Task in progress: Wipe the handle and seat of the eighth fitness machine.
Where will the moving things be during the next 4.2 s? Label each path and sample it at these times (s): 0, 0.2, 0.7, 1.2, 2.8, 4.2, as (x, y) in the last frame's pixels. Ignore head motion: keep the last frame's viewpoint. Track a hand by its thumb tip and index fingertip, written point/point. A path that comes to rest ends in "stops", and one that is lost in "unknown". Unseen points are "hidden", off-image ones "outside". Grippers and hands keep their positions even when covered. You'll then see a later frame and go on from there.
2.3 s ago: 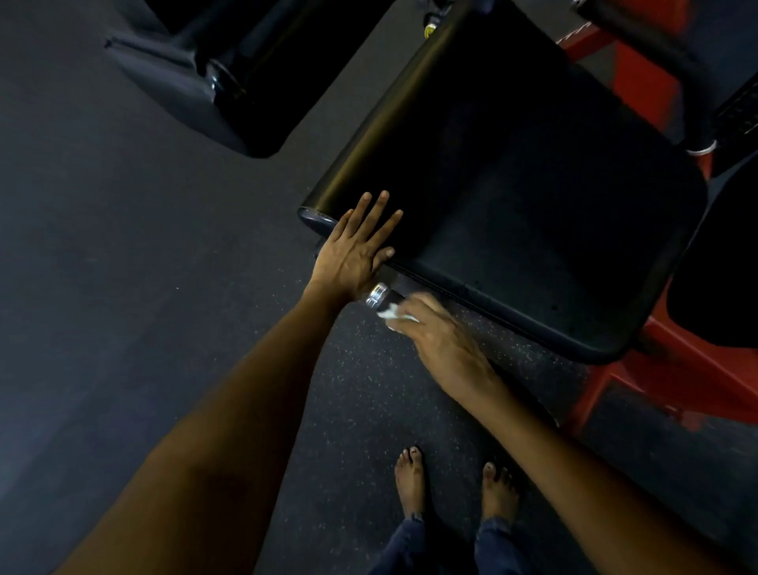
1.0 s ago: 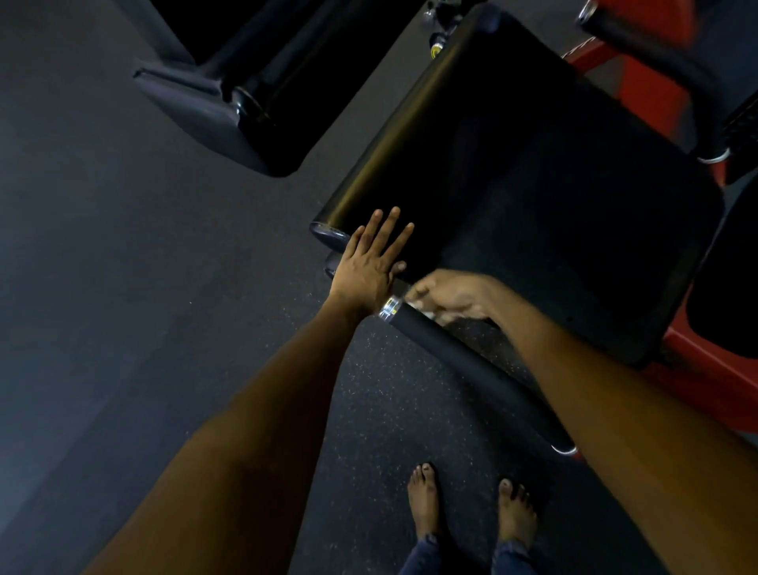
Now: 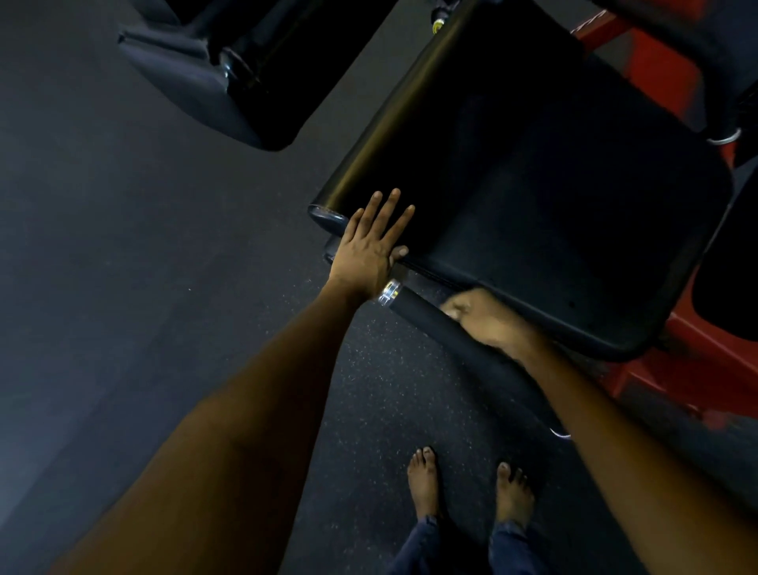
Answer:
white cleaning wipe: (454, 313) (457, 323) (467, 335) (501, 354) (508, 402) (492, 346)
left hand: (403, 244)/(406, 204) (405, 243)/(406, 203) (404, 241)/(406, 198) (451, 252)/(435, 212) (451, 254)/(435, 214) (390, 232)/(387, 198)
right hand: (444, 314)/(433, 315) (471, 330)/(455, 317) (470, 361)/(458, 345) (512, 362)/(502, 341) (512, 414)/(500, 398) (510, 351)/(494, 324)

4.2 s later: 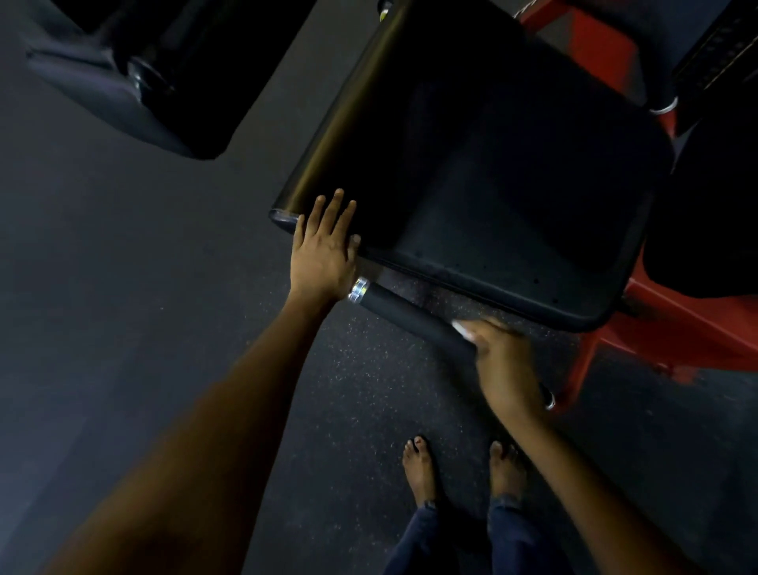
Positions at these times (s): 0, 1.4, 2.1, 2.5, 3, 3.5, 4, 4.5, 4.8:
white cleaning wipe: (463, 331) (411, 241) (565, 281) (577, 302) (599, 313) (579, 286) (567, 284) (518, 279) (607, 242)
left hand: (352, 230)/(346, 195) (373, 213)/(344, 178) (452, 234)/(430, 194) (454, 232)/(431, 192) (423, 223)/(396, 191) (424, 224)/(396, 191) (424, 224)/(396, 191) (440, 249)/(425, 229) (519, 216)/(475, 221)
right hand: (481, 333)/(463, 310) (415, 240)/(414, 248) (564, 286)/(557, 282) (583, 308)/(582, 301) (601, 319)/(598, 307) (581, 294)/(579, 284) (573, 295)/(569, 283) (532, 284)/(521, 266) (619, 241)/(611, 225)

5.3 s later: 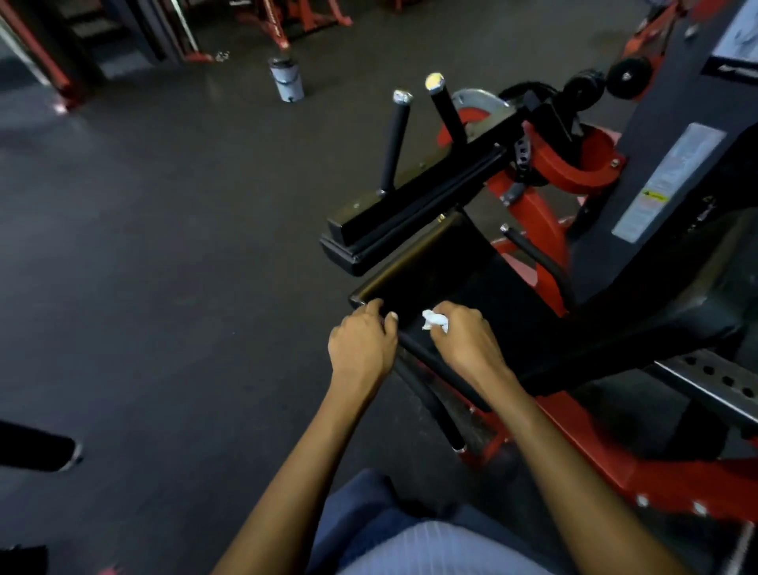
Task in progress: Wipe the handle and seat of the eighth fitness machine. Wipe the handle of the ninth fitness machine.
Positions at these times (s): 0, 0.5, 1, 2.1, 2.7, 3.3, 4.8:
white cleaning wipe: (435, 320) (298, 275) (88, 331) outside outside outside (197, 413)
left hand: (390, 310)/(380, 298) (264, 280)/(251, 271) (45, 354)/(17, 346) unknown
right hand: (437, 319)/(432, 314) (290, 273)/(291, 277) (96, 330)/(66, 329) outside outside outside (196, 405)/(190, 403)

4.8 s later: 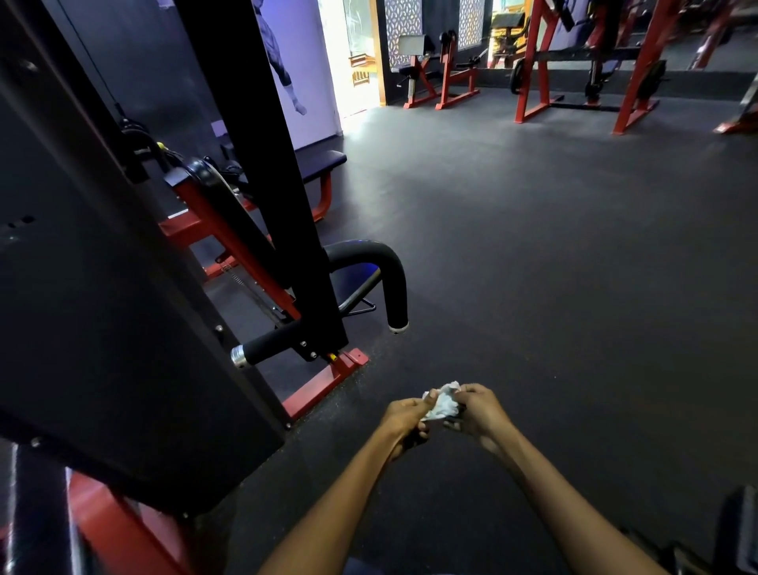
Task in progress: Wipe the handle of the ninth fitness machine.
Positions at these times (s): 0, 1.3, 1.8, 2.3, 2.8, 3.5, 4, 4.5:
white cleaning wipe: (443, 402) (430, 404) (431, 413) (432, 413) (429, 405) (423, 396) (435, 367) (361, 232)
left hand: (437, 390)/(437, 410) (402, 399)/(416, 403) (416, 400)/(410, 391) (411, 400)/(411, 396) (416, 402)/(412, 384) (410, 406)/(410, 386) (387, 350)/(381, 340) (319, 190)/(256, 141)
right hand: (450, 399)/(449, 394) (432, 386)/(427, 406) (439, 394)/(446, 368) (437, 407)/(436, 403) (426, 397)/(434, 377) (417, 413)/(422, 389) (438, 370)/(436, 364) (364, 260)/(332, 239)

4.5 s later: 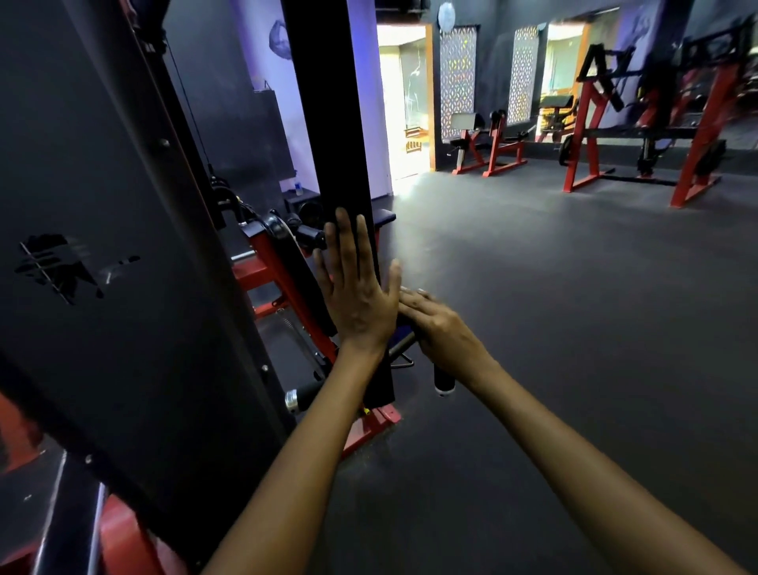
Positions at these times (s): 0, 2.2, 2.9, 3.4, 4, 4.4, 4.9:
white cleaning wipe: (420, 294) (450, 319) (435, 311) (423, 305) (437, 358) (477, 389) (452, 334)
left hand: (389, 255)/(347, 216) (381, 261)/(351, 223) (372, 263)/(347, 228) stops
right hand: (421, 320)/(393, 298) (457, 328)/(442, 305) (452, 334)/(449, 301) (436, 338)/(427, 307) (452, 362)/(430, 346) (477, 408)/(450, 397) (451, 354)/(442, 330)

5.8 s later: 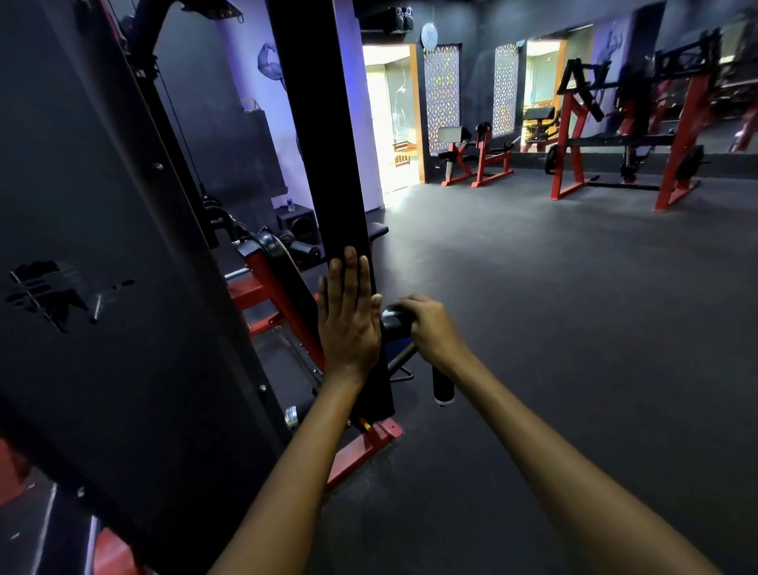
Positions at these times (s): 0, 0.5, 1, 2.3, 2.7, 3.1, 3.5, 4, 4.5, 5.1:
white cleaning wipe: (392, 317) (421, 311) (444, 323) (410, 356) (405, 310) (411, 315) (416, 320) (455, 396) (373, 471) (350, 413)
left hand: (370, 289)/(351, 252) (370, 291)/(351, 255) (382, 289)/(357, 255) (382, 297)/(359, 263) (383, 294)/(358, 260) (382, 293)/(358, 260) (384, 296)/(361, 262) (376, 316)/(356, 271) (287, 471)/(285, 437) (281, 430)/(288, 403)
right hand: (411, 318)/(390, 306) (438, 328)/(417, 305) (450, 333)/(436, 314) (415, 363)/(411, 346) (405, 338)/(392, 311) (459, 384)/(448, 360) (436, 343)/(424, 313) (460, 410)/(453, 400) (391, 484)/(377, 469) (359, 435)/(355, 402)

